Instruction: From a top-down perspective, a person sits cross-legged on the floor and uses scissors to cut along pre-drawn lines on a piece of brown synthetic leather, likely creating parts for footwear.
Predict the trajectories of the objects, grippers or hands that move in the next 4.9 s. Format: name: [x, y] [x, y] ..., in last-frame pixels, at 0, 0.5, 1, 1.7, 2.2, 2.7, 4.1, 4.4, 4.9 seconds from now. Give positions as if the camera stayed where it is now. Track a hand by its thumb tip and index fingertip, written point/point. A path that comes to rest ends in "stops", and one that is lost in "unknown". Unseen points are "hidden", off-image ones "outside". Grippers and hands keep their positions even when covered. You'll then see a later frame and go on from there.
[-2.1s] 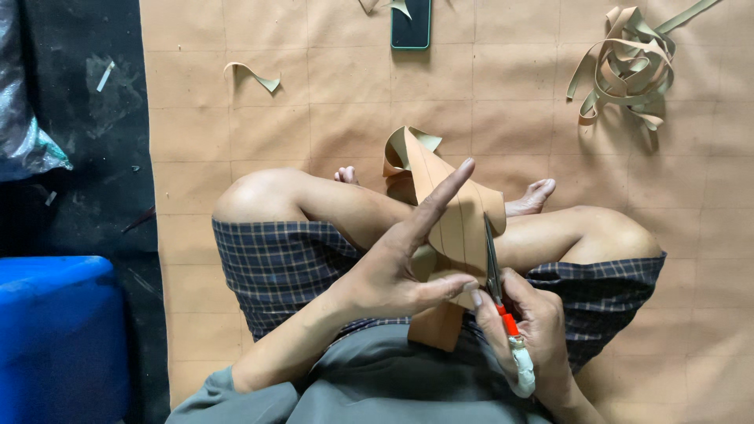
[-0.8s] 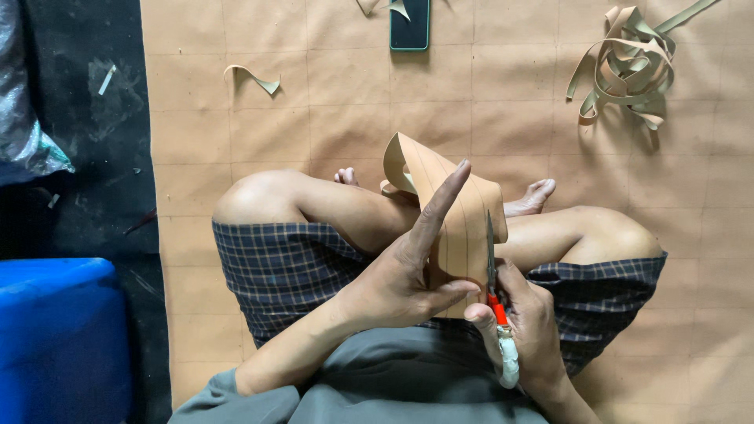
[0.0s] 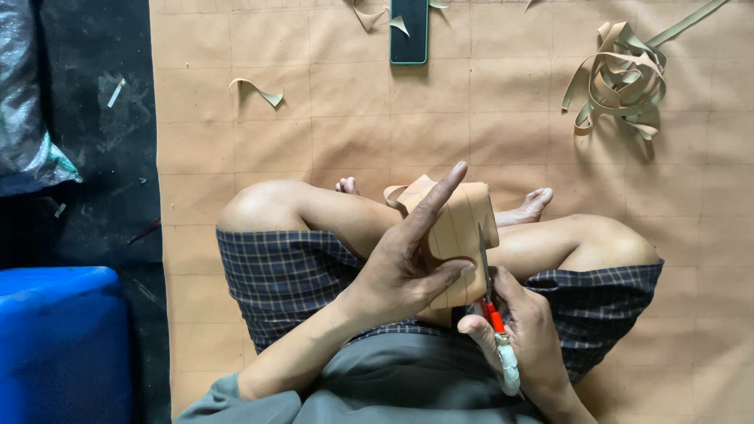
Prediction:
left hand: [472, 263]/[458, 171] [471, 269]/[450, 169] [474, 280]/[460, 177] [474, 270]/[463, 178] [473, 269]/[453, 173] [477, 282]/[463, 181] [480, 284]/[462, 180] [466, 263]/[463, 178] [476, 275]/[459, 178]
right hand: [465, 321]/[469, 286] [466, 323]/[473, 306] [472, 322]/[475, 296] [464, 323]/[468, 273] [466, 319]/[475, 309] [468, 318]/[472, 290] [471, 322]/[474, 301] [463, 329]/[473, 305] [468, 326]/[468, 294]

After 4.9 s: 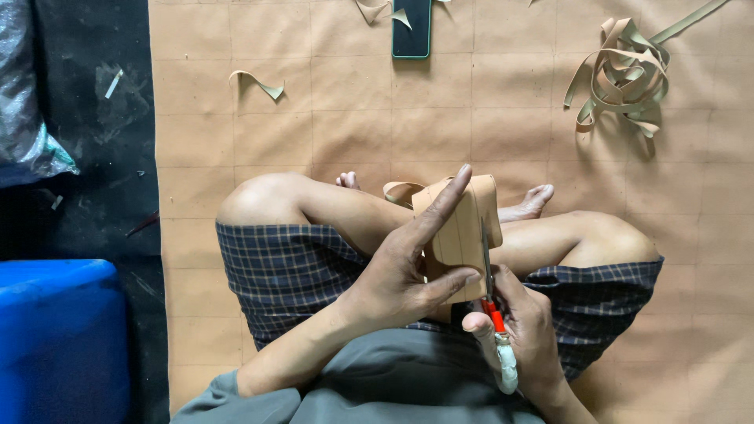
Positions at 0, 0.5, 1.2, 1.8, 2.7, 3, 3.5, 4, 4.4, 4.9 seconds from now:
scissors with red and white handles: [494, 314] [494, 307] [509, 311] [492, 314] [492, 314] [492, 316] [497, 312] [507, 318] [497, 311] [498, 317]
left hand: [478, 270]/[463, 172] [477, 287]/[468, 174] [477, 287]/[479, 188] [471, 260]/[468, 175] [478, 278]/[462, 170] [478, 278]/[458, 171] [484, 296]/[472, 184] [467, 262]/[473, 183] [478, 265]/[474, 178] [479, 267]/[461, 168]
right hand: [470, 322]/[469, 289] [469, 314]/[473, 286] [477, 298]/[483, 305] [464, 329]/[465, 281] [467, 338]/[465, 274] [467, 323]/[468, 292] [472, 324]/[474, 277] [477, 308]/[481, 318] [470, 322]/[474, 271] [475, 322]/[474, 282]

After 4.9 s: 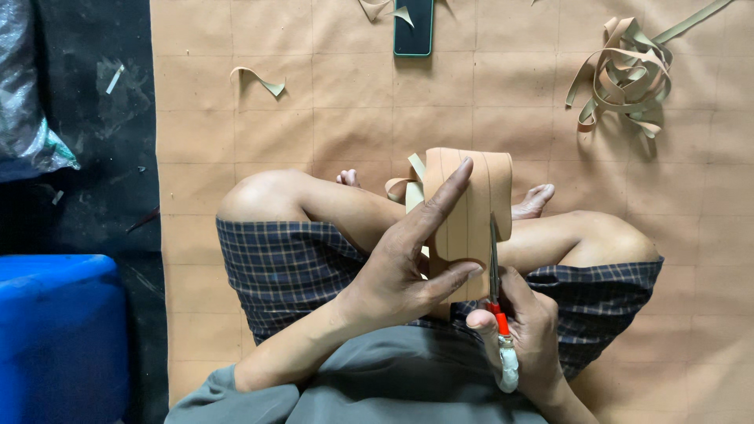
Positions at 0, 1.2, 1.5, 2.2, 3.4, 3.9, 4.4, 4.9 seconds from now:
scissors with red and white handles: [498, 316] [503, 321] [496, 312] [499, 313] [496, 313] [505, 310] [504, 311] [515, 303]
wide tan leather strip with drawn lines: [467, 221] [453, 218] [464, 228] [467, 229] [466, 225] [474, 233] [472, 228] [479, 240]
left hand: [480, 265]/[463, 166] [474, 253]/[475, 175] [476, 260]/[476, 177] [474, 272]/[472, 180] [475, 267]/[476, 180] [480, 279]/[488, 194] [484, 276]/[485, 201] [492, 286]/[493, 220]
right hand: [475, 320]/[475, 281] [468, 303]/[472, 299] [471, 326]/[473, 270] [471, 324]/[473, 271] [472, 328]/[472, 275] [478, 322]/[480, 267] [480, 313]/[484, 290] [488, 308]/[488, 261]

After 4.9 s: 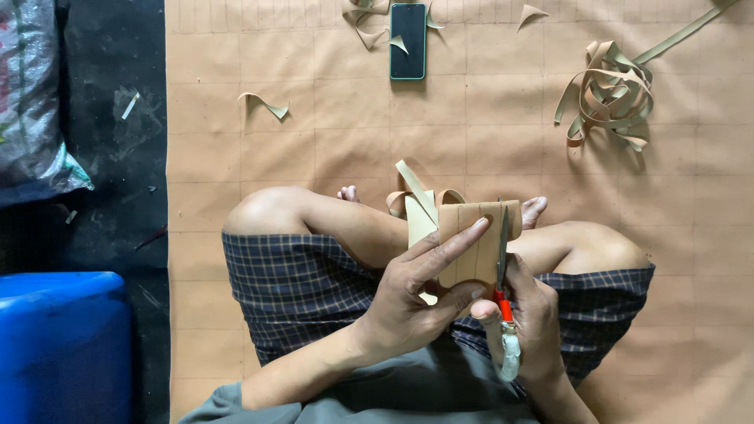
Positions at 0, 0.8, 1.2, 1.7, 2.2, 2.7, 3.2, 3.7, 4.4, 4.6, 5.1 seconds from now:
scissors with red and white handles: [503, 303] [521, 280] [499, 134] [489, 153] [489, 153] [489, 153] [489, 153] [489, 153] [489, 153] [491, 150] [495, 143]
wide tan leather strip with drawn lines: [469, 245] [444, 235] [341, 248] [349, 232] [357, 250] [384, 247] [497, 328] [545, 376] [469, 220] [502, 210] [425, 185]
thin tan leather strip: [412, 188] [412, 188] [412, 188] [434, 192] [585, 100] [705, 83] stops
left hand: [483, 289]/[480, 226] [464, 268]/[451, 202] [334, 238]/[285, 180] [330, 206]/[274, 151] [326, 220]/[283, 165] [379, 212]/[326, 135] [433, 273]/[418, 197] outside [403, 123]/[443, 131] [493, 347]/[520, 320] [436, 194]/[423, 163]
right hand: [480, 310]/[481, 268] [507, 284]/[494, 260] [500, 146]/[502, 121] [439, 225]/[435, 201] [610, 128]/[594, 90] [388, 335]/[375, 314] [478, 351]/[456, 290] [688, 168]/[627, 101] [474, 278]/[459, 264] [513, 119]/[514, 99] [497, 164]/[500, 146]

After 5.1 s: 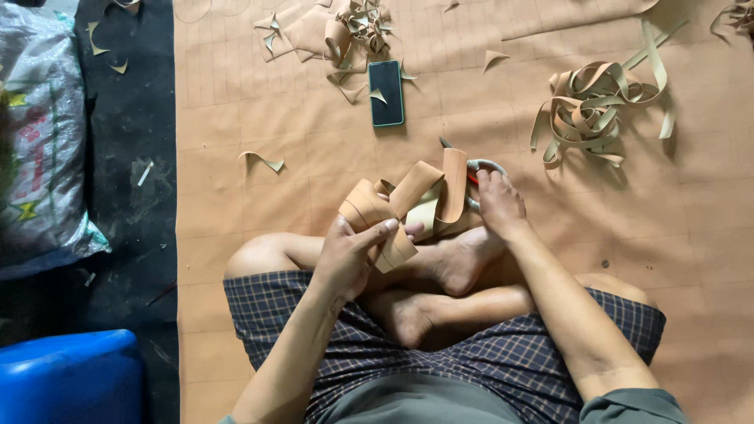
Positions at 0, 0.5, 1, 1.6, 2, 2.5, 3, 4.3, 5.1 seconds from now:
scissors with red and white handles: [474, 175] [510, 196] [460, 355] [458, 352] [459, 356] [461, 361] [464, 362] [467, 361] [471, 364]
wide tan leather strip with drawn lines: [395, 212] [383, 220] [410, 246] [410, 249] [410, 250] [408, 252] [414, 258] [421, 265] [423, 264]
left hand: [404, 218]/[392, 192] [393, 227]/[381, 204] [426, 283]/[416, 240] [428, 289]/[420, 248] [425, 290]/[418, 247] [426, 293]/[421, 250] [436, 311]/[434, 272] [445, 319]/[444, 293] [450, 333]/[451, 298]
right hand: [480, 195]/[480, 178] [493, 205]/[515, 179] [447, 367]/[441, 350] [439, 367]/[438, 334] [439, 367]/[441, 349] [438, 363]/[445, 355] [445, 368]/[448, 353] [447, 368]/[456, 357] [448, 369]/[467, 366]

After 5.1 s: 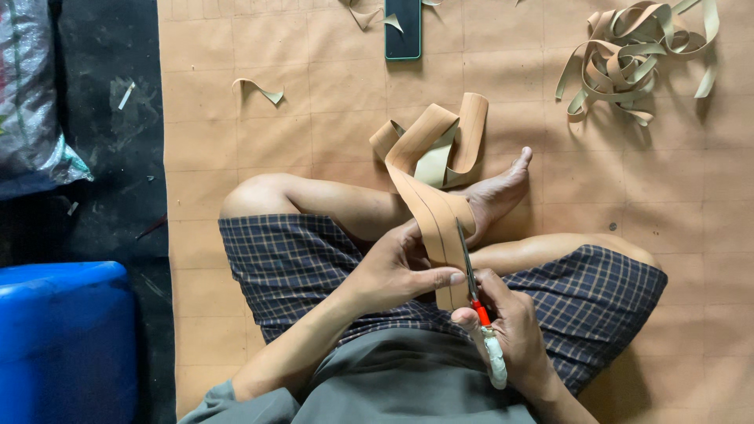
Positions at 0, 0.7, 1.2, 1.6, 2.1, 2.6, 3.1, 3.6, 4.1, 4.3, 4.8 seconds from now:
wide tan leather strip with drawn lines: [436, 206] [438, 201] [441, 207] [441, 191] [447, 197] [451, 203] [448, 198] [449, 202] stops
left hand: [462, 279]/[464, 243] [457, 255]/[455, 230] [465, 271]/[461, 243] [457, 248]/[459, 211] [467, 261]/[462, 232] [471, 274]/[467, 240] [465, 255]/[465, 223] [470, 264]/[468, 230] [470, 272]/[463, 238] [468, 277]/[466, 239] [467, 259]/[470, 224]
right hand: [457, 315]/[474, 311] [457, 313]/[472, 310] [460, 306]/[472, 302] [456, 316]/[477, 309] [462, 308]/[468, 300] [463, 306]/[467, 293] [462, 317]/[471, 305] [464, 310]/[478, 305] [465, 312]/[459, 283] [465, 312]/[458, 283] [466, 311]/[466, 285]

